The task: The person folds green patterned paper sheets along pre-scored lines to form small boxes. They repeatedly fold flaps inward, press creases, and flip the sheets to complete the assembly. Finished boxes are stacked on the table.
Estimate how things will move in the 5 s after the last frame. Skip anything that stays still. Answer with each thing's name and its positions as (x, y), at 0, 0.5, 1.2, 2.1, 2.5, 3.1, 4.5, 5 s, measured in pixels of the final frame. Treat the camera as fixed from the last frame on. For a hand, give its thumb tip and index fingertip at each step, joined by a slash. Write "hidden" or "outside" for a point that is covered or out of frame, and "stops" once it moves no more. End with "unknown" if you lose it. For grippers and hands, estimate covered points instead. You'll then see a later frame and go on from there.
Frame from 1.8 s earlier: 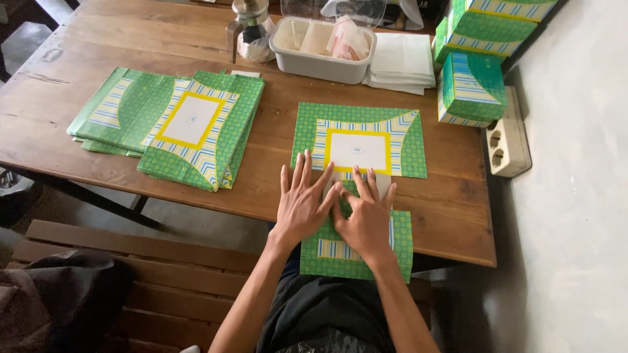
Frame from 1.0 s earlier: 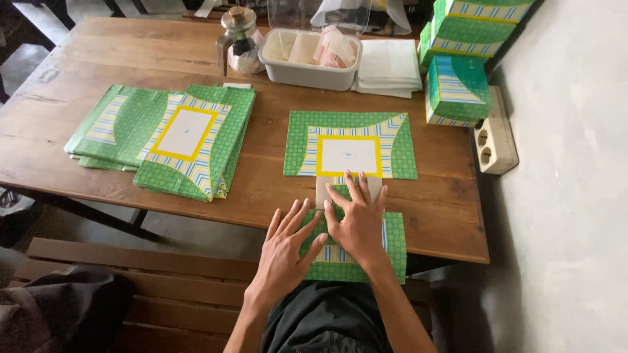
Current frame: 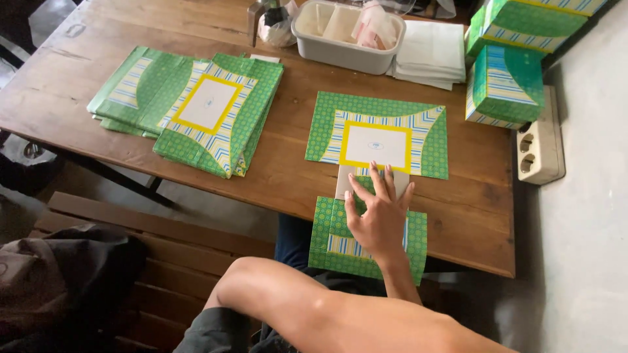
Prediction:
green patterned cardboard box blank: (373, 179) (373, 179) (373, 180) (373, 178) (375, 178) (364, 169) (374, 193) (371, 194)
left hand: (436, 341)/(445, 323) outside/(466, 350) (410, 341)/(438, 333) (359, 213)/(360, 182) (343, 191)/(334, 167) (325, 169)/(328, 154) (333, 180)/(342, 182) (358, 189)/(365, 169)
right hand: (348, 196)/(348, 179) (348, 196)/(349, 181) (349, 197)/(348, 181) (354, 196)/(354, 187) (389, 192)/(378, 170) (431, 185)/(430, 167) (433, 171)/(416, 161) (398, 197)/(406, 165)

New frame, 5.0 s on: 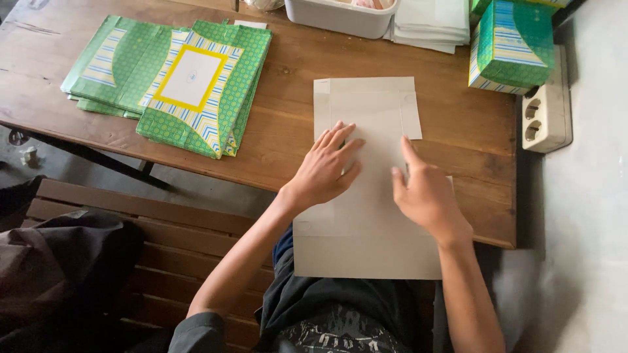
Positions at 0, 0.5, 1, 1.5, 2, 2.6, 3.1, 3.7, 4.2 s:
green patterned cardboard box blank: (369, 171) (370, 171) (370, 168) (375, 139) (384, 98) (373, 118) (376, 123) stops
left hand: (355, 166)/(363, 144) (329, 158)/(340, 140) (351, 114)/(351, 73) (383, 38)/(383, 38) unknown
right hand: (398, 173)/(405, 138) (424, 181)/(431, 158) (428, 205)/(451, 181) (430, 192)/(448, 169) (430, 160)/(439, 134) (436, 166)/(444, 151) (445, 173)/(458, 153) (420, 188)/(434, 153) (457, 162)/(444, 143)

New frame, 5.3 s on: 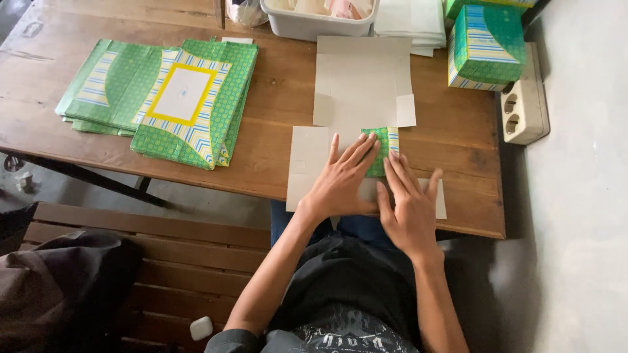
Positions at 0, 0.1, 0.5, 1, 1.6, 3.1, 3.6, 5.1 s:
left hand: (373, 210)/(380, 145) (376, 210)/(379, 146) (384, 213)/(392, 160) (385, 200)/(387, 159) (388, 177)/(382, 158) (384, 179)/(383, 146) stops
right hand: (379, 184)/(383, 158) (384, 193)/(389, 165) (387, 206)/(395, 177) (389, 203)/(392, 179) (382, 205)/(390, 179) (372, 140)/(395, 122) (382, 182)/(389, 156) (372, 148)/(394, 127)

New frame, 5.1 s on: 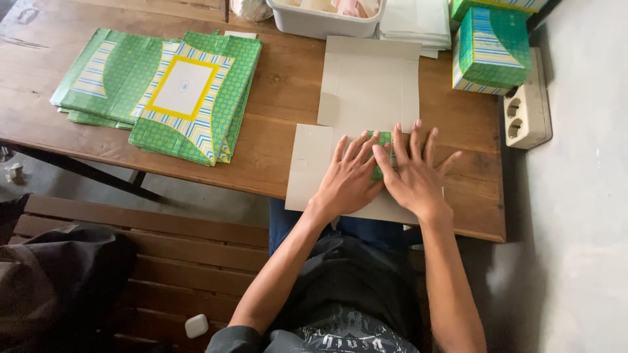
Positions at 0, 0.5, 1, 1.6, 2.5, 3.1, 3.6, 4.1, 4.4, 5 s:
left hand: (386, 183)/(387, 147) (390, 179)/(387, 149) (390, 178)/(388, 148) (386, 182)/(385, 153) (309, 178)/(273, 148) (317, 183)/(292, 152) (347, 186)/(320, 138) (382, 196)/(361, 144) (381, 190)/(367, 149) (379, 180)/(361, 147)
right hand: (376, 149)/(397, 128) (384, 203)/(396, 175) (381, 187)/(395, 166) (388, 148)/(397, 130) (353, 176)/(342, 147) (330, 173)/(330, 150) (332, 177)/(330, 149) (338, 182)/(339, 154) (342, 180)/(361, 137) (345, 178)/(353, 135)

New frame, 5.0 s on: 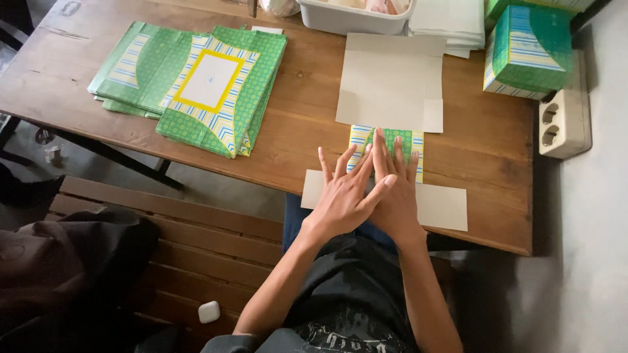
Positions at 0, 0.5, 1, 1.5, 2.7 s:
left hand: (396, 182)/(380, 147) (385, 189)/(374, 159) (364, 185)/(357, 161) (368, 157)/(361, 134) (361, 187)/(357, 161)
right hand: (361, 178)/(372, 134) (363, 179)/(378, 135) (352, 185)/(361, 146) stops

